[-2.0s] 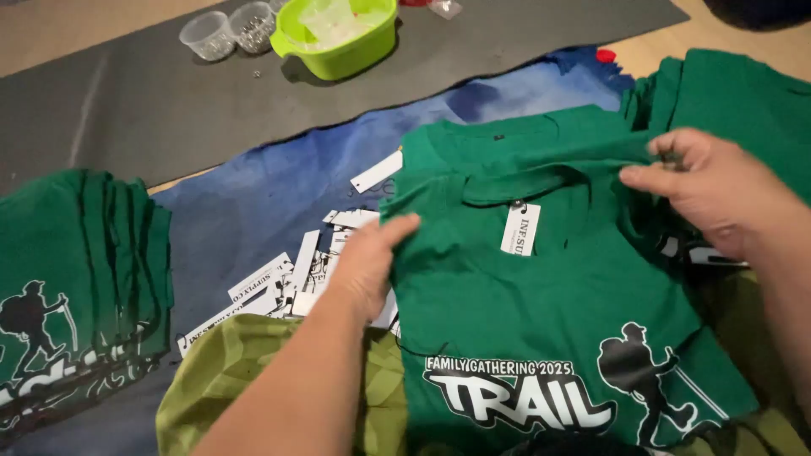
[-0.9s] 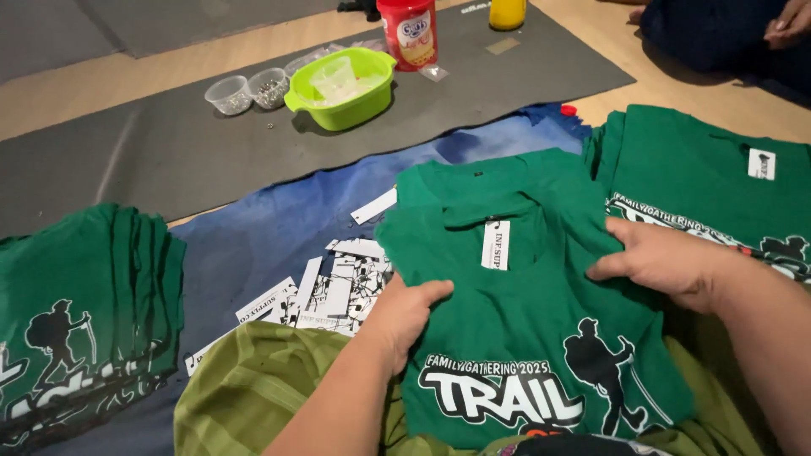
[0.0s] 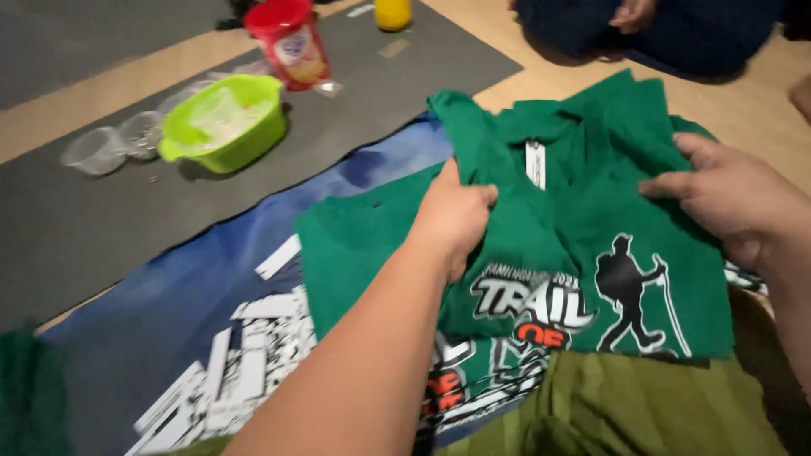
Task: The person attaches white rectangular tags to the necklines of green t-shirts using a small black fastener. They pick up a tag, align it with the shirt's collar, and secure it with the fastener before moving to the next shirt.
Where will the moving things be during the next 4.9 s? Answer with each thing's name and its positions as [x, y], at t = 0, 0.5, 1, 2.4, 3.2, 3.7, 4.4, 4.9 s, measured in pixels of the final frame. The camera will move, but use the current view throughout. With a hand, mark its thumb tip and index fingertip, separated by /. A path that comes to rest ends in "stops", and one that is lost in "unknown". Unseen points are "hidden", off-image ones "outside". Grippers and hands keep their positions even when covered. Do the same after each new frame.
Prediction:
green printed t-shirt: [583, 234] [624, 197] [611, 205] [618, 179] stops
green printed t-shirt: [374, 279] [374, 279] [374, 279] [408, 313] [412, 351] [443, 364] stops
left hand: [491, 196]/[490, 159] [522, 182]/[520, 175] [512, 223]/[486, 193] [464, 327]/[457, 327] [404, 409]/[414, 404] [409, 454]/[384, 435] [339, 386]/[343, 390] [318, 365]/[328, 361]
right hand: [652, 191]/[644, 152] [715, 211]/[723, 202] [709, 228]/[765, 185] [485, 344]/[470, 322] [516, 392]/[512, 386] [442, 371]/[468, 369] [444, 343]/[458, 346] [444, 346]/[456, 349]

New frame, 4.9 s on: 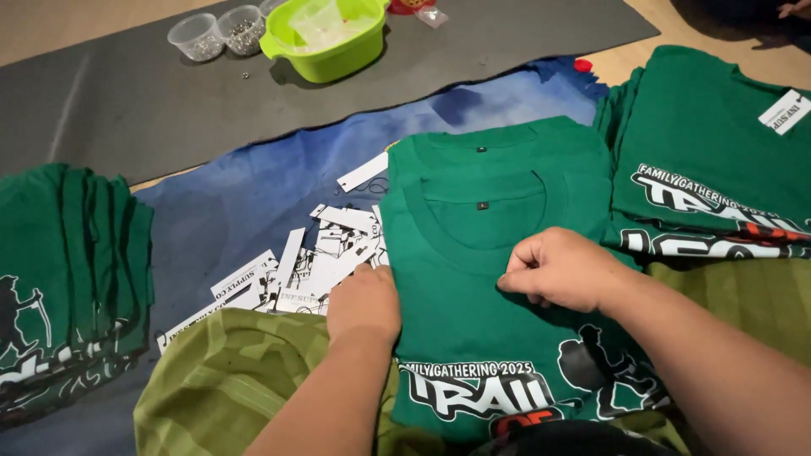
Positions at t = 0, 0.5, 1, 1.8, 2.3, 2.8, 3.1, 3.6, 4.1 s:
white rectangular tag with black string: hidden hidden hidden hidden hidden [366, 238] [421, 181] [490, 234] [501, 239]
left hand: [373, 286]/[380, 287] [364, 283]/[375, 283] [362, 282]/[378, 280] [383, 283]/[368, 280] [378, 278]/[362, 282] [361, 263]/[361, 272] [404, 193]/[405, 179] [480, 233]/[475, 222] [494, 257]/[491, 240]
right hand: [509, 290]/[520, 295] [510, 288]/[519, 294] [509, 287]/[518, 293] [512, 284]/[519, 290] [512, 284]/[520, 291] [511, 286]/[518, 291] [499, 265]/[506, 277] [501, 211]/[500, 237] [524, 194]/[517, 207]

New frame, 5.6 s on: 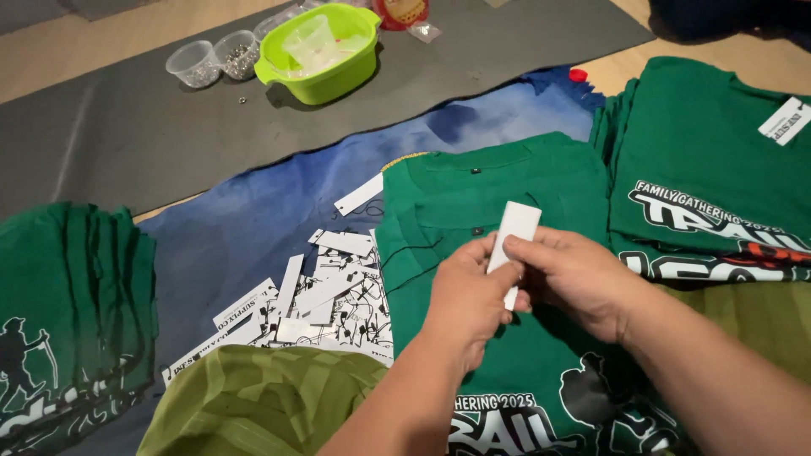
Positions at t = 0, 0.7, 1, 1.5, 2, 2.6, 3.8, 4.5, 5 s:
white rectangular tag with black string: [512, 251] [509, 249] [496, 239] [512, 248] [530, 243] [579, 233] [590, 250] stops
left hand: [517, 270]/[514, 240] [499, 293]/[509, 288] [484, 277]/[491, 276] [484, 284]/[485, 285] [451, 273]/[455, 275] [469, 289]/[474, 279] [487, 277]/[492, 276] [492, 281]/[499, 284] [493, 266]/[492, 267]
right hand: [511, 244]/[493, 256] [509, 269]/[494, 283] [500, 300]/[473, 285] [497, 269]/[501, 279] [521, 253]/[511, 267] [585, 256]/[599, 226] [508, 277]/[510, 288] [515, 284]/[509, 289] [531, 247]/[530, 251]

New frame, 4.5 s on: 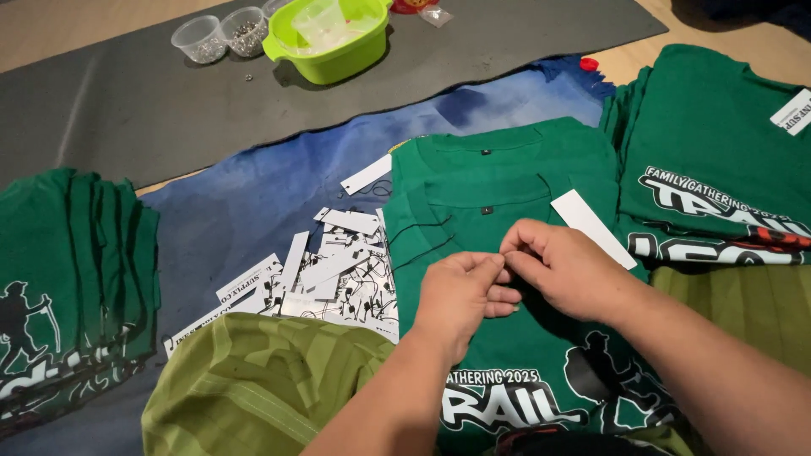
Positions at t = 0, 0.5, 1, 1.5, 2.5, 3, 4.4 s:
left hand: [494, 258]/[501, 262] [495, 244]/[495, 246] [475, 221]/[471, 208] [468, 218]/[469, 208] [466, 218]/[469, 209] [470, 223]/[466, 213] [474, 205]/[467, 220]
right hand: [517, 261]/[511, 267] [533, 226]/[532, 230] [513, 219]/[508, 221] [507, 216]/[505, 219] [491, 215]/[487, 214] [491, 211]/[484, 217] [497, 216]/[489, 220]

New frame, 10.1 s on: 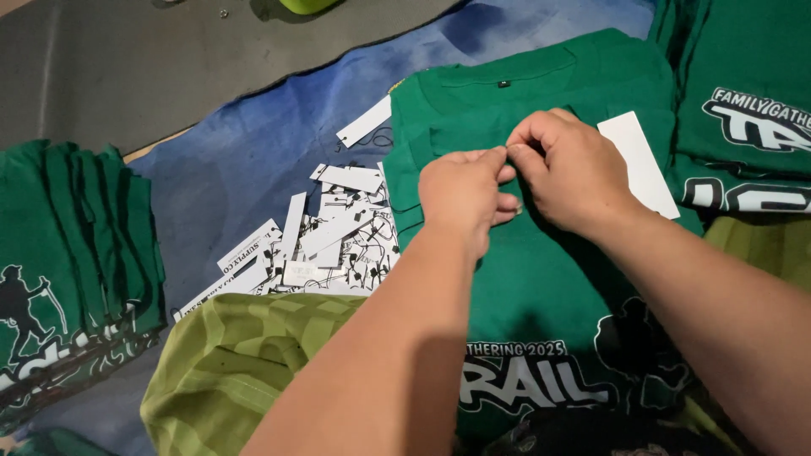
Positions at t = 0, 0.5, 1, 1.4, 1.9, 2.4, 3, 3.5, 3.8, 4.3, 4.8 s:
left hand: [497, 151]/[493, 161] [499, 144]/[494, 156] [495, 153]/[494, 161] [492, 153]/[492, 157] [495, 151]/[493, 157] [485, 151]/[486, 155] [496, 162]/[494, 161] [491, 163]/[497, 162] [492, 154]/[496, 162] [477, 153]/[488, 161] [490, 166]/[495, 164]

